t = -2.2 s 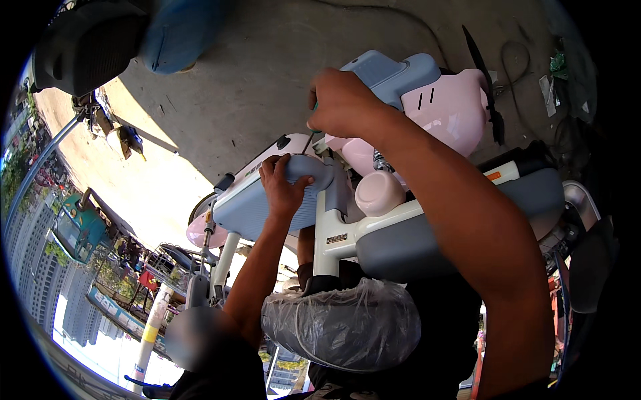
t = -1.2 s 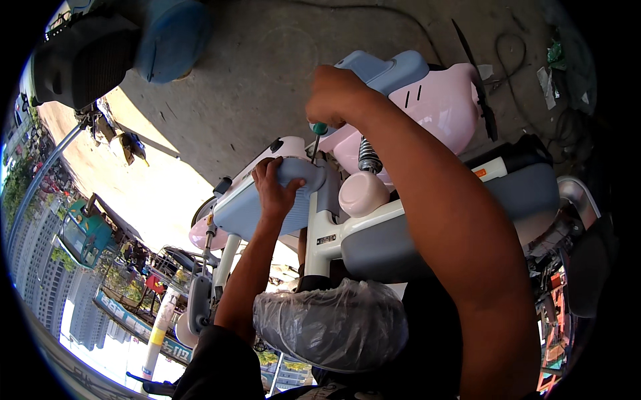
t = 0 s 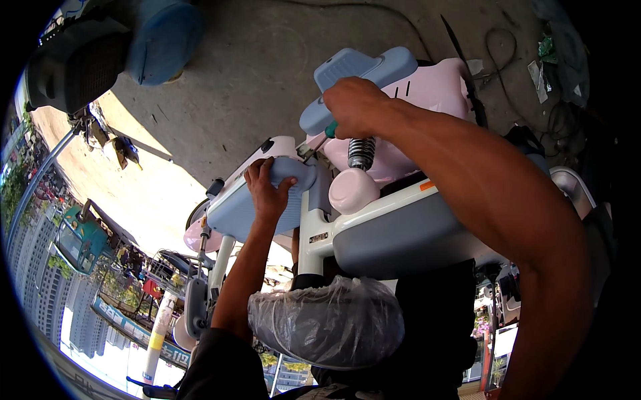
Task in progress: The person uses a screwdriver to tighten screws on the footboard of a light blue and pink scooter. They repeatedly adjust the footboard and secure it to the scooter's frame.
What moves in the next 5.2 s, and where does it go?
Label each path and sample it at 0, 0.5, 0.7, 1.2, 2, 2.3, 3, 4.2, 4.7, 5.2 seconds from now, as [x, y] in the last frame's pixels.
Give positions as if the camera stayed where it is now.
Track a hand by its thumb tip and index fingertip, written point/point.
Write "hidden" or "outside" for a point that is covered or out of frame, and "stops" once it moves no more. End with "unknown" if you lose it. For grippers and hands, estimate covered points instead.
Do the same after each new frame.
green-handled screwdriver: [330, 134] [327, 133] [332, 127] [330, 130] [330, 132] [330, 131] hidden [290, 72] [290, 83] [272, 77]
left hand: [292, 180]/[272, 158] [281, 167]/[265, 149] [287, 148]/[276, 133] [280, 156]/[266, 141] [289, 146]/[281, 138] [287, 146]/[281, 138] [281, 172]/[268, 155] [273, 164]/[272, 153] [274, 162]/[273, 153] [277, 158]/[276, 151]
right hand: [348, 131]/[347, 117] [344, 132]/[345, 117] [346, 124]/[343, 110] [351, 127]/[346, 112] [349, 132]/[346, 112] [347, 134]/[351, 116] [337, 108]/[327, 95] [296, 49]/[298, 48] [315, 76]/[319, 68] [320, 82]/[330, 43]

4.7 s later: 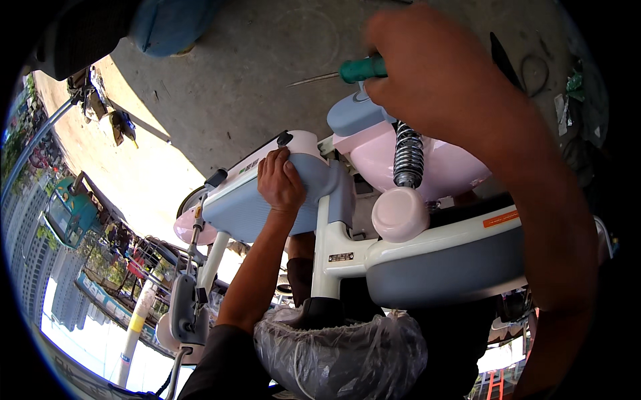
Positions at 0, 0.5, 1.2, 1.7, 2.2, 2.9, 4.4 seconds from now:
green-handled screwdriver: [350, 71] [343, 57] hidden [517, 238] [497, 248] [435, 221] [435, 221]
light blue scooter footboard: [260, 200] [256, 207] [254, 205] hidden hidden hidden [283, 155]
left hand: [289, 160]/[288, 150] [293, 156]/[291, 148] [291, 145]/[293, 139] [285, 131]/[282, 123] [270, 121]/[264, 112] [283, 117]/[269, 102] [278, 116]/[269, 94]
right hand: [377, 69]/[382, 61] [400, 79]/[415, 34] [592, 107]/[588, 82] unknown

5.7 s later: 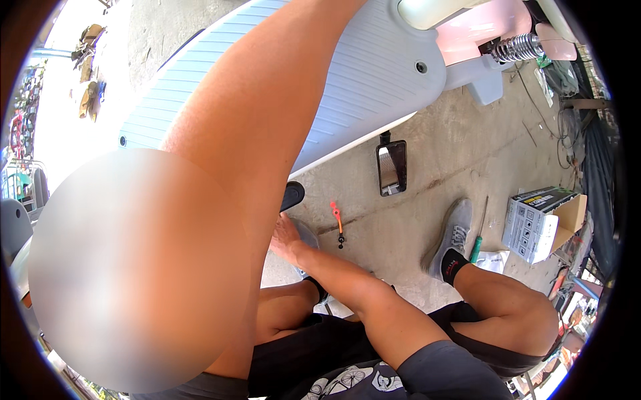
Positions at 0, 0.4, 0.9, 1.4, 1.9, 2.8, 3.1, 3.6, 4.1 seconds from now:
light blue scooter footboard: [311, 85] [279, 89] [285, 80] [277, 86] [273, 94] [283, 91] [278, 88] [280, 95] [279, 95]
right hand: [262, 230]/[265, 228] [274, 238]/[277, 233] [387, 10]/[389, 20] outside/[378, 2] outside outside outside outside outside

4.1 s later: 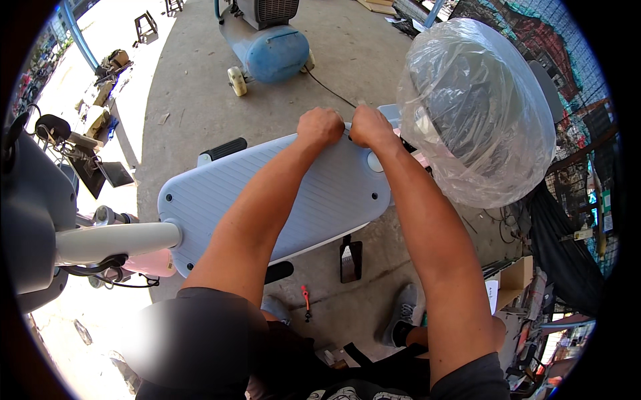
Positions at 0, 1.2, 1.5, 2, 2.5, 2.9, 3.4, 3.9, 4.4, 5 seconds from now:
green-handled screwdriver: [426, 316] [426, 316] [426, 316] [421, 311] [423, 307] [477, 282] [413, 216] [362, 81] [371, 99] [371, 95]
light blue scooter footboard: [277, 200] [280, 196] [278, 194] [261, 202] [270, 191] [281, 196] stops
left hand: [334, 122]/[332, 125] [334, 118]/[330, 123] [325, 111]/[317, 114] [316, 106]/[307, 104] [320, 115]/[313, 112] [330, 116]/[326, 120] [331, 119]/[330, 122] [339, 119]/[333, 124] stops
right hand: [359, 130]/[358, 126] [358, 238]/[365, 231] [436, 283]/[442, 280] [415, 323]/[423, 321] [425, 320]/[431, 319] [486, 295]/[492, 284] [457, 205]/[447, 176] [382, 34]/[382, 32] [379, 50]/[381, 49] [381, 68]/[376, 64]

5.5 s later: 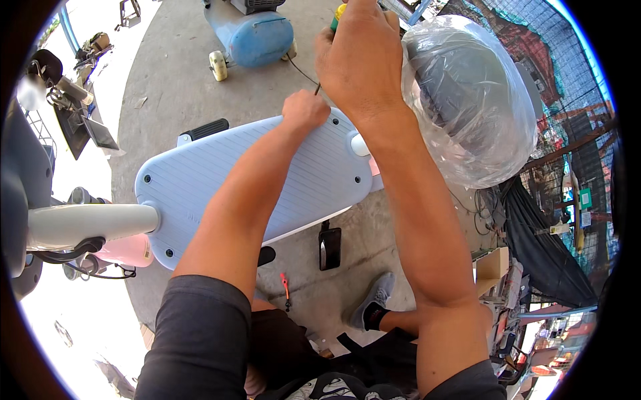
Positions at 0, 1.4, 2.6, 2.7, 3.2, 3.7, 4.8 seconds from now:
green-handled screwdriver: [330, 35] [365, 81] [378, 84] [374, 84] [360, 84] [360, 89] [352, 110]
left hand: [321, 103]/[320, 105] [318, 104]/[312, 107] [317, 104]/[311, 108] [318, 104]/[312, 108] [318, 101]/[309, 106] stops
right hand: [331, 29]/[347, 5] [362, 42]/[376, 31] [367, 50]/[375, 37] [362, 50]/[371, 41] [349, 76]/[359, 73] [353, 67]/[360, 63] [350, 84]/[357, 78]

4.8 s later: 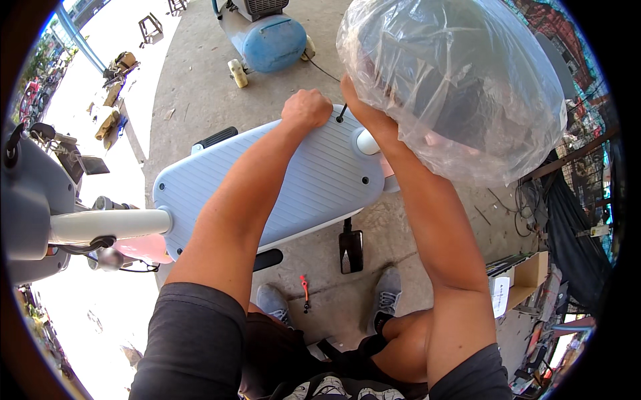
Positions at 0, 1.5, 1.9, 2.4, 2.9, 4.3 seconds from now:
green-handled screwdriver: [345, 106] [343, 100] [336, 99] [344, 91] [348, 84] [340, 116]
left hand: [322, 101]/[317, 105] [322, 101]/[317, 105] [323, 101]/[317, 105] [323, 103]/[319, 102] [325, 100]/[317, 105] [320, 94]/[308, 95]
right hand: [349, 77]/[353, 70] [349, 73]/[354, 59] [351, 62]/[360, 47] [336, 48]/[345, 46] [343, 62]/[356, 58] [333, 43]/[348, 33]

